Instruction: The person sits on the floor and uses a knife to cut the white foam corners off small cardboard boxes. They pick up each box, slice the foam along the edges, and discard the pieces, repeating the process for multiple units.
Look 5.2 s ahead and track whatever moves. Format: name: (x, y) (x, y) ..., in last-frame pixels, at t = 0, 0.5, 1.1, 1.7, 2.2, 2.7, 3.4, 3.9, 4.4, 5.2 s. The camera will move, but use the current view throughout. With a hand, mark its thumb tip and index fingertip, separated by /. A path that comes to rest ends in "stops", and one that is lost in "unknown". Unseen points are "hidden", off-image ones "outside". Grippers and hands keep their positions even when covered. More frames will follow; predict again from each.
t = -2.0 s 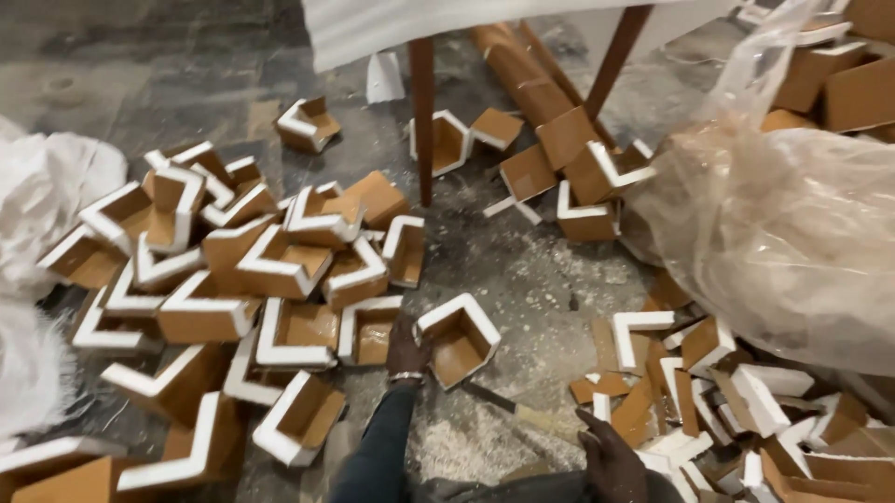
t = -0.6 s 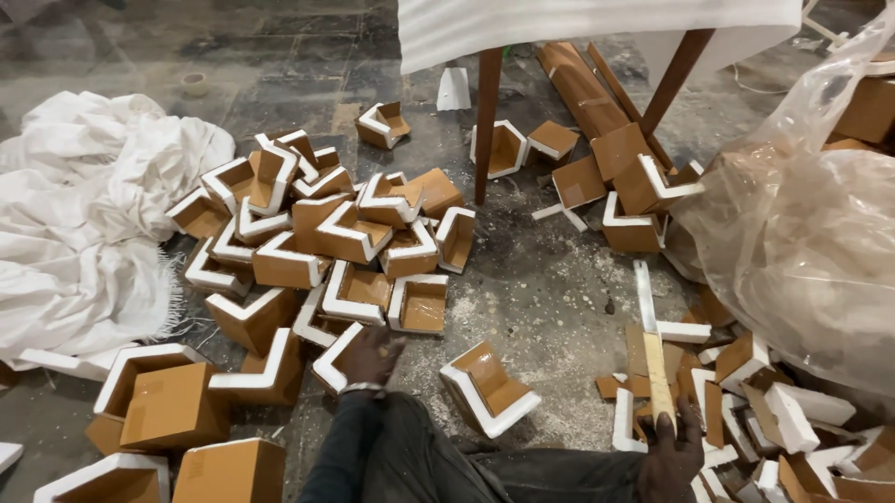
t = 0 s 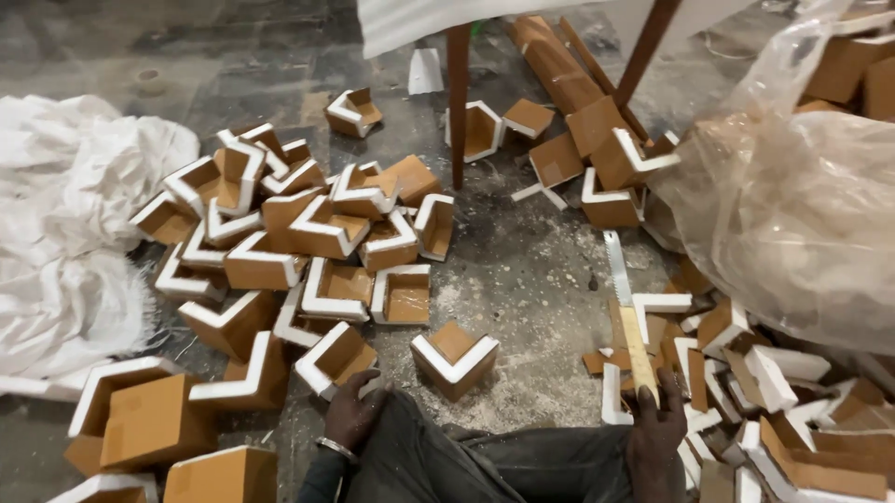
long knife with pale handle: (629, 319) (607, 359) (545, 358) (509, 323) (507, 328) (506, 326) (503, 311) (499, 314) (496, 332) (492, 361)
foam-lined cardboard corner: (454, 359) (468, 341) (484, 311) (481, 302) (482, 301) (482, 301) (484, 292) (483, 293) (484, 291) (474, 296)
left hand: (390, 383)/(377, 373) (468, 375)/(454, 342) (481, 329)/(479, 317) (483, 319)/(485, 316) (483, 324)/(485, 315) (481, 320)/(487, 316) (494, 324)/(486, 319) (494, 326)/(486, 319) (497, 328)/(487, 315) (487, 333)/(475, 320)
right hand: (645, 388)/(660, 370) (584, 382)/(592, 375) (544, 380)/(553, 369) (514, 356)/(521, 346) (516, 360)/(522, 351) (514, 352)/(519, 342) (503, 337)/(509, 333) (505, 347)/(507, 343) (505, 352)/(509, 348) (498, 375)/(499, 381)

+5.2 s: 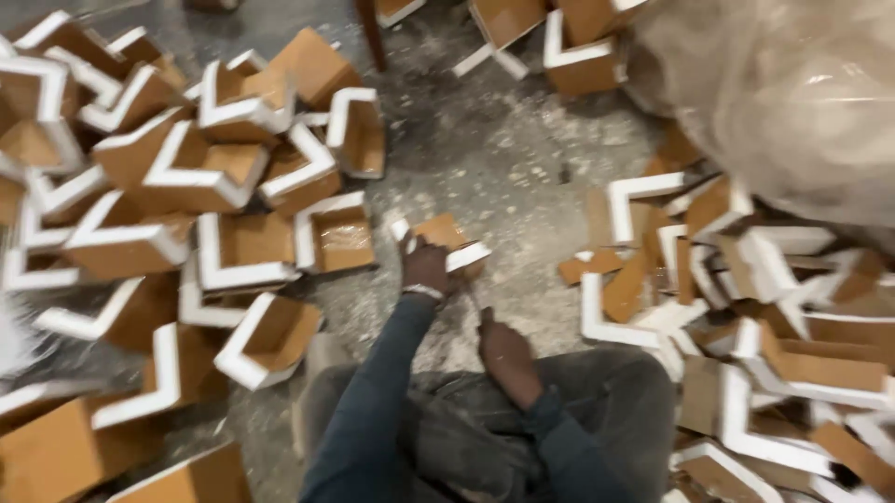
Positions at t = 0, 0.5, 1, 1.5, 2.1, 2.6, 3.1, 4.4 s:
long knife with pale handle: (474, 300) hidden hidden hidden hidden (494, 296) (491, 296) (496, 313)
foam-lined cardboard corner: (442, 247) (462, 284) (480, 286) (485, 287) (471, 282) (475, 282) (474, 276) (469, 266)
left hand: (465, 273)/(449, 258) (463, 286)/(449, 270) (500, 268)/(469, 253) (499, 253)/(465, 256) (495, 243)/(460, 248) (499, 240)/(468, 245) (501, 232)/(469, 239) (484, 218)/(457, 236)
right hand: (483, 317)/(485, 320) (483, 326)/(489, 315) (488, 331)/(497, 318) (497, 338)/(504, 321) (500, 335)/(503, 321) (502, 334)/(509, 324) (495, 330)/(504, 323) (503, 342)/(508, 324)

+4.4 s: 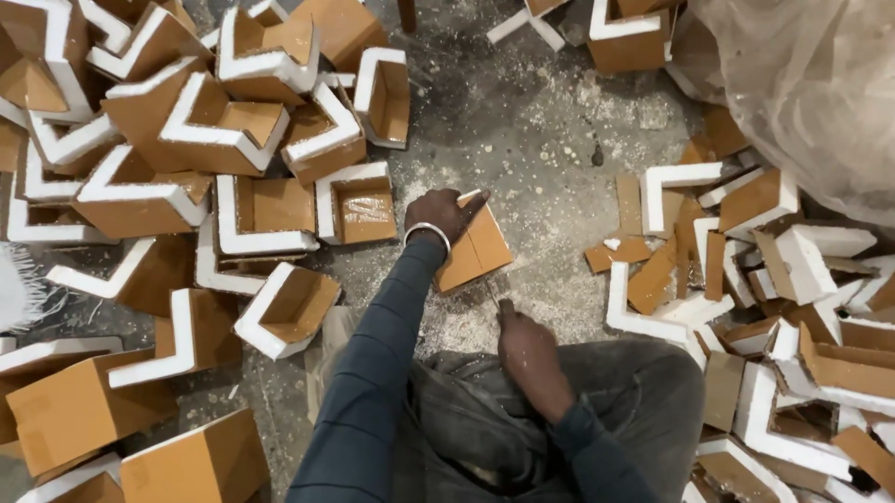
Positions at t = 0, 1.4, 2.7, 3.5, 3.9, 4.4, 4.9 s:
long knife with pale handle: (494, 293) hidden (488, 311) (473, 279) (469, 284) (491, 334) (505, 382)
foam-lined cardboard corner: (468, 245) (468, 245) (453, 253) (455, 247) (449, 250) (447, 252) (436, 289)
left hand: (487, 196)/(457, 214) (486, 195)/(455, 212) (463, 185)/(437, 210) (467, 185)/(437, 207) (465, 185)/(437, 210) (456, 187)/(434, 213) (428, 229)/(421, 235)
right hand: (499, 323)/(505, 305) (495, 304)/(498, 291) (507, 347)/(505, 320) (481, 309)/(484, 296) (484, 324)/(488, 305) (518, 389)/(516, 359) (482, 325)/(485, 285)

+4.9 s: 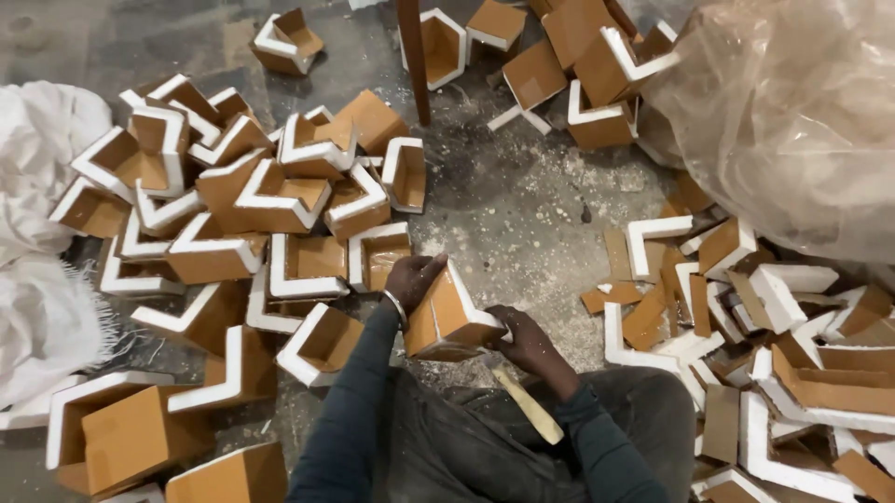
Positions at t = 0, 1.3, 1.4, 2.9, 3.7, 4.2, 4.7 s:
long knife with pale handle: (517, 394) (517, 394) (517, 394) (517, 394) (546, 327) (668, 46) (656, 185)
foam-lined cardboard corner: (450, 316) (446, 335) (451, 343) (299, 157) (191, 167) stops
foam-lined cardboard corner: (625, 64) (625, 64) (625, 64) (625, 64) (625, 64) (614, 46) (609, 187)
foam-lined cardboard corner: (601, 119) (601, 119) (601, 119) (601, 119) (601, 119) (601, 119) (598, 151)
left hand: (441, 258)/(436, 268) (408, 275)/(423, 280) (415, 279)/(434, 288) (288, 212)/(255, 198) (462, 286)/(446, 273) (465, 293)/(454, 283) (467, 296)/(455, 288)
right hand: (490, 340)/(491, 304) (580, 391)/(611, 353) (521, 394)/(542, 332) (628, 348)/(637, 326) (587, 355)/(591, 335) (677, 71)/(690, 56) (704, 181)/(701, 170)

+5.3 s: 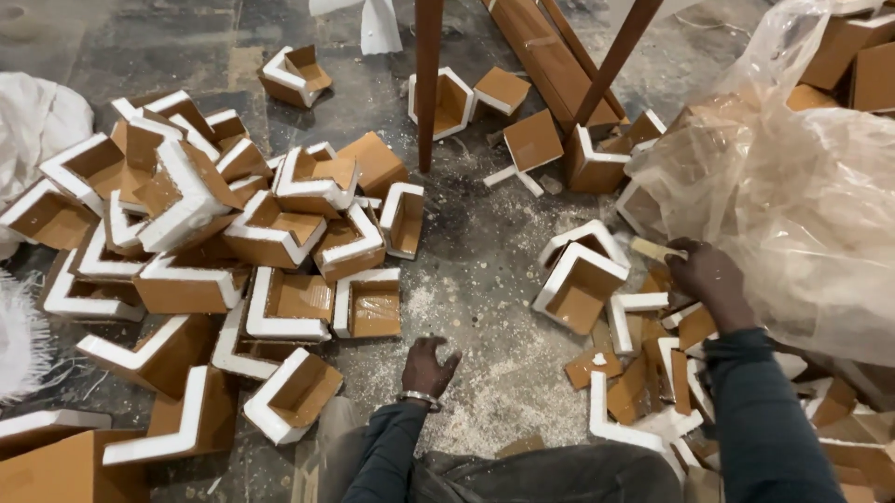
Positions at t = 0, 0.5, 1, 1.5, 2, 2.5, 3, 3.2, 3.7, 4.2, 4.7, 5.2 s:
long knife with pale handle: (646, 247) (615, 318) (628, 351) (588, 361) (545, 373) stops
foam-lined cardboard corner: (580, 289) (477, 408) (475, 406) (476, 405) (478, 401) (478, 401) (479, 400) (476, 398) (475, 395) (476, 397) (477, 400) (463, 401)
foam-lined cardboard corner: (585, 243) (506, 327) stops
L-shaped foam and cardboard offcut: (635, 316) (603, 334) (618, 329) (618, 329) (618, 329) (612, 317) (629, 317) (658, 303) hidden hidden hidden hidden
L-shaped white foam strip: (608, 428) (608, 428) (608, 428) (608, 428) (608, 428) (608, 428) (608, 428) (608, 428) (608, 428) (608, 428) (598, 396) (585, 411)
left hand: (460, 355)/(443, 342) (467, 352)/(448, 327) (477, 365)/(457, 334) (474, 400)/(462, 331) (474, 390)/(463, 327) (476, 385)/(464, 329) (477, 383)/(465, 328) (476, 382)/(463, 330) (478, 380)/(466, 331) (474, 381)/(460, 333) stops
right hand: (669, 258)/(672, 245) (656, 339)/(654, 322) (663, 382)/(666, 361) (614, 406)/(613, 387) (600, 372)/(601, 361) (598, 362)/(628, 323) (605, 350)/(622, 334) (632, 342)/(655, 326) outside (684, 398)/(677, 369) (596, 380)/(576, 360) (594, 392)/(584, 369)

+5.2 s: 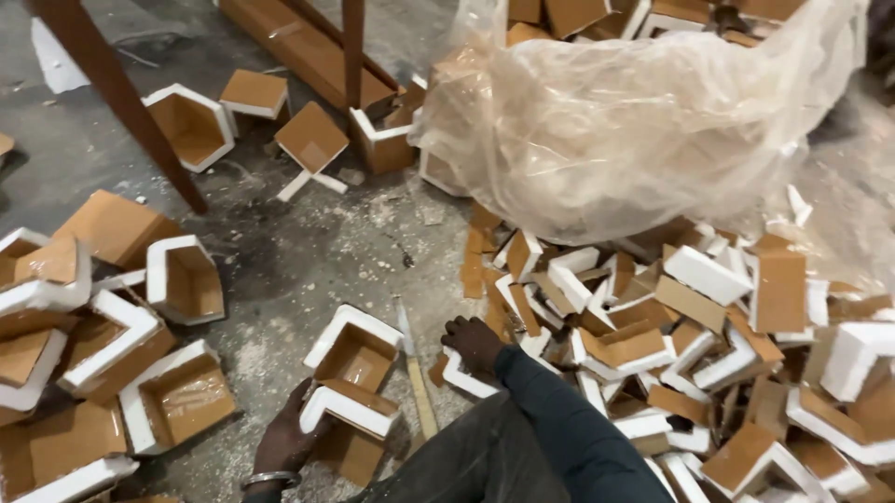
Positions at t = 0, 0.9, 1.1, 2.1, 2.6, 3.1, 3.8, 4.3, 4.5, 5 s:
long knife with pale handle: (415, 369) (415, 369) (415, 369) hidden hidden (376, 319) (371, 351) (351, 335) (346, 337) (370, 329)
foam-lined cardboard corner: (347, 430) (338, 423) (335, 421) (315, 398) (222, 377) (291, 387) (279, 379) (334, 371) (323, 380) (295, 386)
foam-lined cardboard corner: (354, 348) (354, 348) (354, 348) (354, 348) (395, 309) (433, 272) stops
left hand: (333, 415)/(311, 376) (328, 407)/(306, 373) (321, 404)/(302, 378) (291, 394)/(264, 381) (202, 387)/(182, 393) (271, 384)/(231, 374) (252, 391)/(222, 390) (287, 386)/(268, 386) (338, 417)/(297, 365) (317, 406)/(295, 386)
right hand: (463, 357)/(448, 340) (848, 342)/outside (612, 346)/(609, 339) unknown

